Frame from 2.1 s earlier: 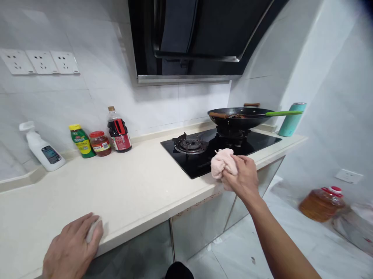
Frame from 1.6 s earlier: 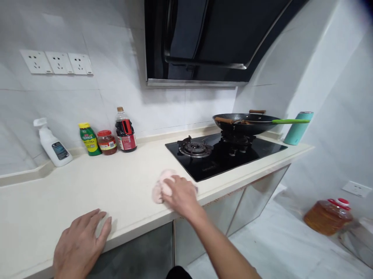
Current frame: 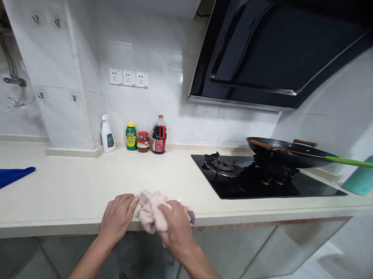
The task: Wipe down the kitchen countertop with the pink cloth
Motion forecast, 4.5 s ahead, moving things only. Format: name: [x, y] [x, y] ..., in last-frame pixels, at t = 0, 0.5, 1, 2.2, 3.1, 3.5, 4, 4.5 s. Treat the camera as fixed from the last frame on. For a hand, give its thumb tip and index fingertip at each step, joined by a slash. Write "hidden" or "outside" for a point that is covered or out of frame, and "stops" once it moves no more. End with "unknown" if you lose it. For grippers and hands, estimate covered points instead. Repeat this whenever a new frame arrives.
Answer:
pink cloth: [155, 212] [229, 181] [186, 172] [177, 167] [156, 187] [183, 188] [140, 217] [128, 221]
left hand: [135, 201]/[137, 201] [138, 203]/[138, 201] [139, 205]/[139, 201] [135, 206]/[137, 202] [134, 202]/[132, 190] [136, 201]/[136, 191] [125, 195]/[130, 190] [132, 196]/[138, 195]
right hand: [160, 226]/[156, 208] [227, 183]/[231, 179] [187, 173]/[189, 168] [178, 169]/[179, 165] [164, 195]/[161, 187] [183, 192]/[183, 189] [141, 237]/[136, 220] unknown

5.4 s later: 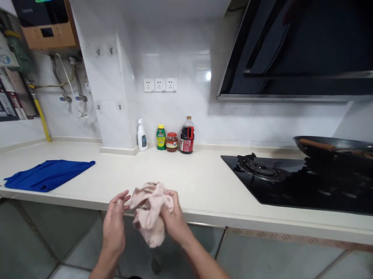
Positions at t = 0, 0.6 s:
pink cloth: [150, 212] [179, 204]
left hand: [122, 199]/[128, 194] [200, 220]/[195, 194]
right hand: [160, 205]/[162, 198] [236, 197]/[235, 195]

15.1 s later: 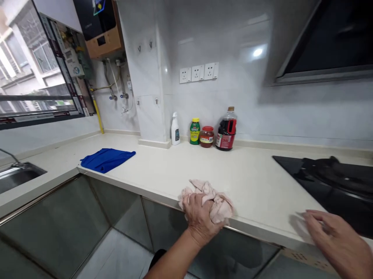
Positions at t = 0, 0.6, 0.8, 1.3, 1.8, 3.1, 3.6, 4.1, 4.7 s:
pink cloth: [207, 201] [196, 203] [181, 192] [176, 191] [325, 233] outside [372, 247] [189, 200] [371, 254]
left hand: [228, 221]/[216, 205] [174, 184]/[176, 179] [155, 171]/[157, 170] [161, 171]/[160, 173] [164, 174]/[162, 175] unknown
right hand: [308, 216]/[300, 219] [200, 219]/[194, 195] [173, 212]/[170, 189] [179, 207]/[175, 192] [355, 263]/[337, 239] outside outside [192, 209]/[194, 190] outside/[364, 236]

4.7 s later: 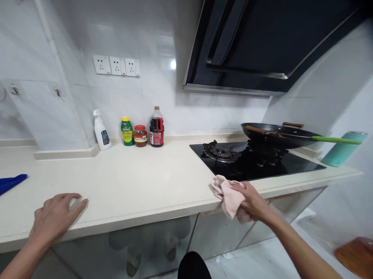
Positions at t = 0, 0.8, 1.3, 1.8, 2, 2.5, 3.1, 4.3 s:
pink cloth: [231, 197] [205, 183] [164, 174] [129, 167] [175, 156] [167, 163] [150, 178] [133, 199]
right hand: [234, 198]/[228, 188] [203, 186]/[201, 179] unknown

